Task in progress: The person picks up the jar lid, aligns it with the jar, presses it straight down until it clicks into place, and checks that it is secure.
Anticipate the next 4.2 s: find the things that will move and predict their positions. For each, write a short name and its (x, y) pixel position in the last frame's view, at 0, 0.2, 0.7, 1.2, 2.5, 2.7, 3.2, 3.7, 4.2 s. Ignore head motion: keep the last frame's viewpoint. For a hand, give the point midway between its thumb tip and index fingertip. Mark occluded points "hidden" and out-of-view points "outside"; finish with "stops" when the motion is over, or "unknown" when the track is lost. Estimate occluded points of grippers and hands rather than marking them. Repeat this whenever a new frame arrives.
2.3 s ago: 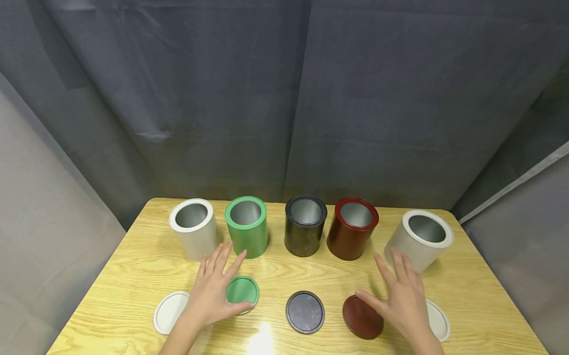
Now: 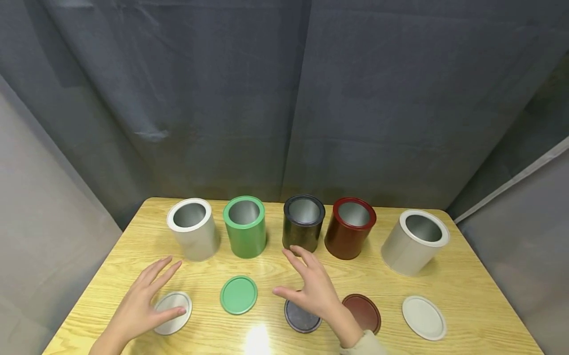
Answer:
left hand: (196, 282) (191, 284) (179, 289) (169, 293) (168, 299) (170, 303) (174, 306) stops
right hand: (287, 266) (280, 269) (255, 276) (232, 284) (201, 297) (199, 301) (199, 306) (196, 305) (194, 302)

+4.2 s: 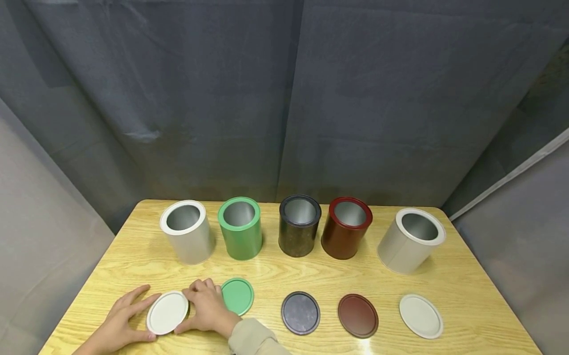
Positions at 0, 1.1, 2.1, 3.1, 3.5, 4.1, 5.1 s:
white round jar lid: (167, 313) (165, 303) (164, 290) (163, 269) (163, 260) (163, 246) (171, 215)
left hand: (171, 309) (169, 301) (167, 288) (166, 269) (164, 262) (165, 248) (174, 217)
right hand: (189, 306) (188, 297) (188, 283) (187, 265) (186, 257) (189, 243) (195, 213)

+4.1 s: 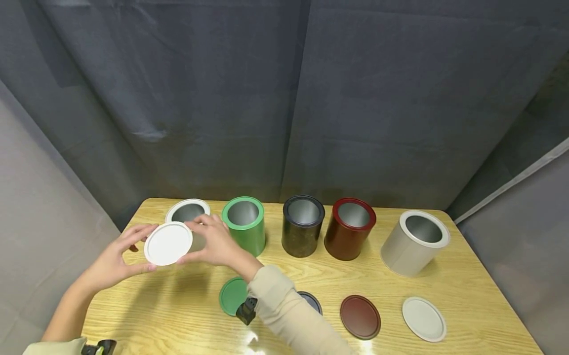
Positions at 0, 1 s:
white round jar lid: (168, 244) (176, 214)
left hand: (170, 245) (179, 216)
right hand: (193, 241) (199, 212)

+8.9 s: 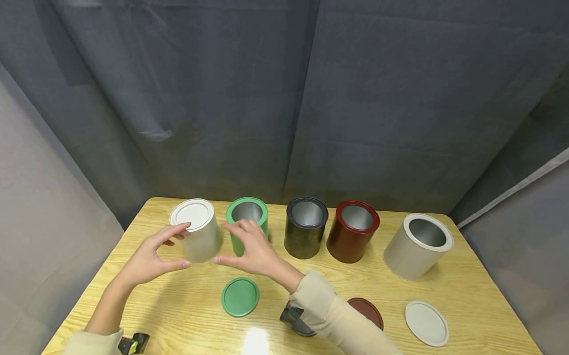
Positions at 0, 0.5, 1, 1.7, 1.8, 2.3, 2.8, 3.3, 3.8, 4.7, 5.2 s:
left hand: (201, 242) (210, 255) (220, 273) (229, 283) (230, 284) (234, 286) (237, 289) (241, 292) (242, 291) stops
right hand: (229, 240) (239, 255) (252, 273) (261, 288) (261, 289) (261, 295) (262, 294) (261, 293) (260, 292) stops

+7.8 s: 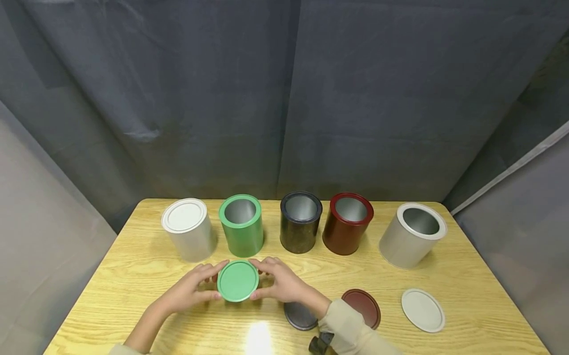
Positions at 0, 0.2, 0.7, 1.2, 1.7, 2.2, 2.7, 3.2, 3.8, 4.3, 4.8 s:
green round jar lid: (237, 281) (238, 279) (237, 275) (237, 271) (237, 265) (236, 259) (234, 252) (233, 245) (235, 235) (237, 227) (239, 219)
left hand: (236, 275) (236, 274) (235, 270) (235, 266) (233, 261) (232, 254) (230, 248) (229, 243) (228, 235) (230, 227) (235, 219)
right hand: (259, 275) (258, 273) (259, 269) (259, 265) (259, 259) (258, 254) (257, 247) (256, 241) (258, 231) (259, 224) (261, 216)

